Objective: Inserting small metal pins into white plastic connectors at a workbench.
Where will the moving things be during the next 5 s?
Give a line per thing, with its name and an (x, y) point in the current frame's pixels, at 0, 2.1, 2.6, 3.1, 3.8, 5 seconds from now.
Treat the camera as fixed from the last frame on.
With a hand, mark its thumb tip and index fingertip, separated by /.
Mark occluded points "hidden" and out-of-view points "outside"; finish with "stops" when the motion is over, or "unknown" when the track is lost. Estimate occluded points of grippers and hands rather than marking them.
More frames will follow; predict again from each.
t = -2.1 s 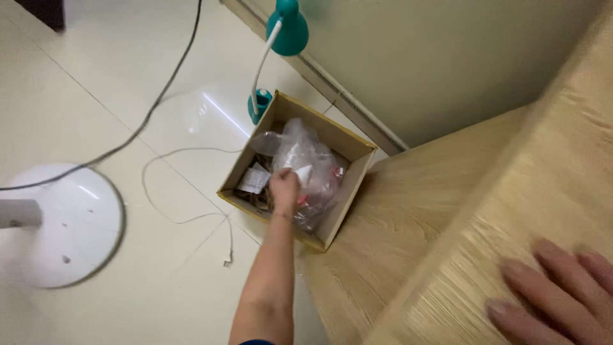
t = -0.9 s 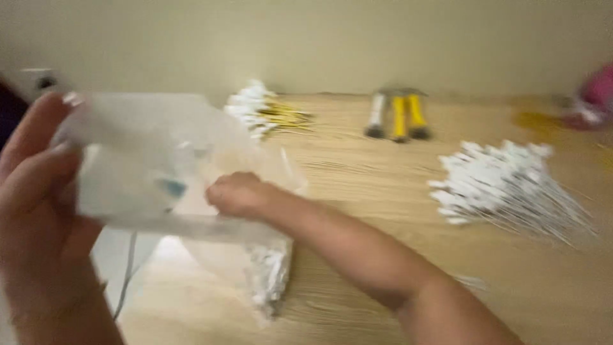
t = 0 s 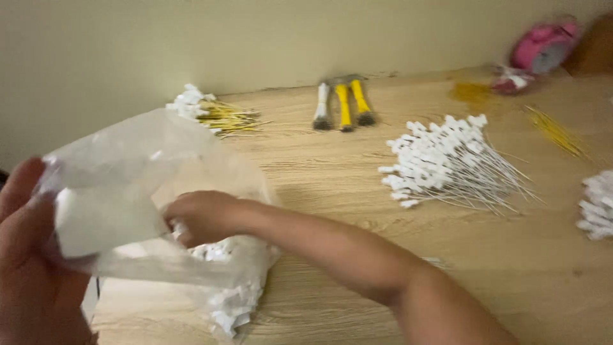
clear plastic bag of connectors: (168, 206) (137, 263) (184, 273) hidden hidden hidden
handful of loose white connectors: (178, 230) hidden (302, 176) stops
small bunch of white wires with metal pins: (433, 262) (433, 262) (433, 262) (433, 262) (377, 219) (415, 160)
left hand: (43, 207)/(48, 161) (105, 257)/(100, 253) (169, 272)/(167, 259) (71, 201)/(61, 180) (330, 218)/(333, 188) (353, 168)/(351, 162)

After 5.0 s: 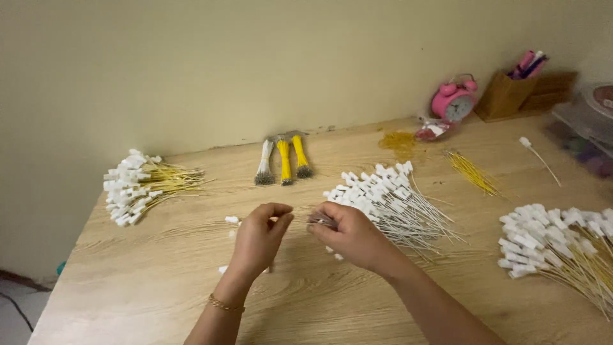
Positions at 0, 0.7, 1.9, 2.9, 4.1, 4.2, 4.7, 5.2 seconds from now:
white plastic connector: hidden (291, 219) (308, 224) (305, 258) stops
left hand: (292, 221)/(291, 214) (280, 219)/(282, 205) (301, 227)/(302, 215) (242, 248)/(248, 232) (300, 226)/(305, 221) (297, 225)/(302, 215) (288, 219)/(297, 217) (285, 218)/(292, 216)

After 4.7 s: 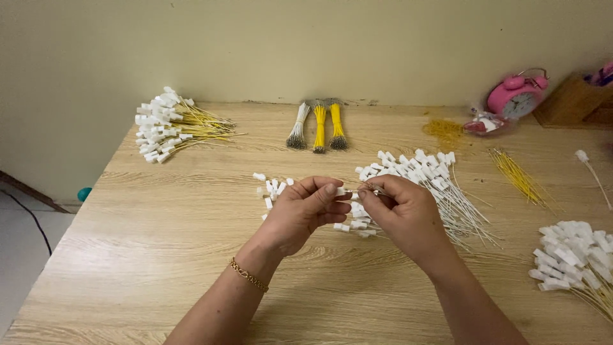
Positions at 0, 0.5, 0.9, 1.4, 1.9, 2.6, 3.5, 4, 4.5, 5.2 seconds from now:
small bunch of white wires with metal pins: (375, 192) (372, 194) (363, 199) (364, 199) (370, 199) (370, 187) (368, 196) (365, 196) (374, 209) (350, 197)
white plastic connector: hidden hidden hidden hidden hidden (293, 189) (345, 193) (345, 195) hidden hidden
left hand: (331, 184)/(338, 184) (328, 182)/(334, 182) (333, 188)/(337, 187) (341, 191)/(341, 192) (272, 209)/(259, 205) (294, 198)/(300, 180) (335, 194)/(337, 183) (334, 194)/(337, 186) (283, 202)/(282, 194) (316, 215)/(315, 198)
right hand: (363, 194)/(360, 195) (365, 199)/(358, 193) (357, 204)/(351, 199) (359, 208)/(356, 202) (373, 205)/(370, 205) (364, 198)/(361, 191) (363, 201)/(356, 199) (360, 203)/(357, 203) (375, 214)/(375, 217) (352, 207)/(348, 207)

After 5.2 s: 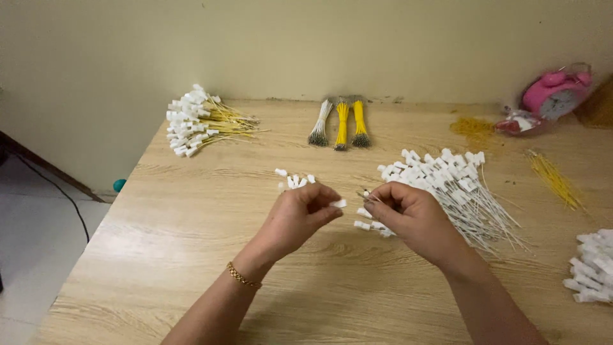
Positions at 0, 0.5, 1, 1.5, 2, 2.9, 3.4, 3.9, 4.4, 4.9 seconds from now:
small bunch of white wires with metal pins: (370, 197) (376, 199) (384, 199) (388, 197) (390, 199) (382, 210) (373, 200) (376, 199) (397, 195) (389, 200)
white plastic connector: (338, 203) (361, 196) (362, 197) (365, 199) (363, 198) (357, 223) (363, 253) stops
left hand: (335, 214)/(335, 198) (354, 200)/(357, 197) (359, 197)/(360, 197) (360, 200)/(364, 196) (352, 193)/(358, 191) (325, 200)/(320, 181) (301, 230)/(303, 219) (368, 201)/(369, 195) (359, 192)/(367, 184) (346, 183)/(353, 179)
right hand: (372, 208)/(368, 207) (372, 205)/(368, 213) (373, 210)/(372, 198) (376, 206)/(374, 201) (376, 211)/(378, 205) (390, 213)/(384, 220) (379, 211)/(375, 212) (378, 208)/(375, 209) (386, 200)/(380, 199) (377, 208)/(379, 208)

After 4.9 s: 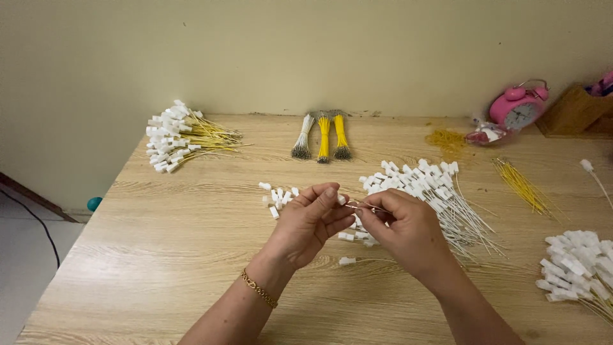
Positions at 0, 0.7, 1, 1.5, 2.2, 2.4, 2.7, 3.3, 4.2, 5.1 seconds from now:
handful of loose white connectors: (279, 198) (279, 198) (279, 198) (279, 198) (279, 198) (279, 198) (279, 198) (279, 198) (279, 198) (254, 190)
small bunch of white wires with metal pins: (369, 207) (368, 206) (367, 207) (364, 223) (342, 211) (357, 212) (360, 204) (361, 208) hidden hidden
white plastic connector: (341, 199) (347, 206) (350, 205) (346, 234) hidden hidden hidden hidden hidden hidden
white plastic connector: hidden hidden hidden hidden (310, 201) (326, 196) (344, 203) (346, 204) (359, 216) hidden
left hand: (328, 191)/(335, 187) (337, 194)/(336, 202) (339, 195)/(339, 202) (307, 207)/(299, 191) (317, 209)/(311, 191) (331, 198)/(331, 186) (334, 194)/(334, 195) (338, 198)/(333, 199) (365, 229)/(350, 209) (234, 186)/(237, 181)
right hand: (358, 215)/(360, 215) (363, 212)/(361, 212) (364, 211)/(357, 215) (365, 227)/(366, 240) (358, 213)/(347, 216) (358, 217)/(353, 213) (364, 209)/(359, 209) (360, 213)/(353, 208) (376, 233)/(374, 235) (264, 203)/(266, 198)

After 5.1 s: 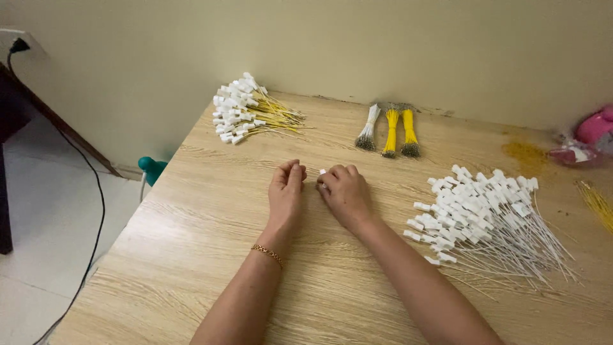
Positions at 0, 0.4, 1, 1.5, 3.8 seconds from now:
clear plastic bag of connectors: hidden hidden hidden (27, 269) (181, 241)
handful of loose white connectors: (323, 173) (318, 162) (167, 193) hidden (164, 247)
left hand: (296, 166)/(298, 162) (284, 164)/(298, 160) (207, 163)/(225, 151) (114, 193)/(124, 182) (173, 252)/(175, 253)
right hand: (319, 188)/(321, 182) (326, 154)/(326, 163) (205, 183)/(217, 186) (23, 210)/(59, 215) unknown

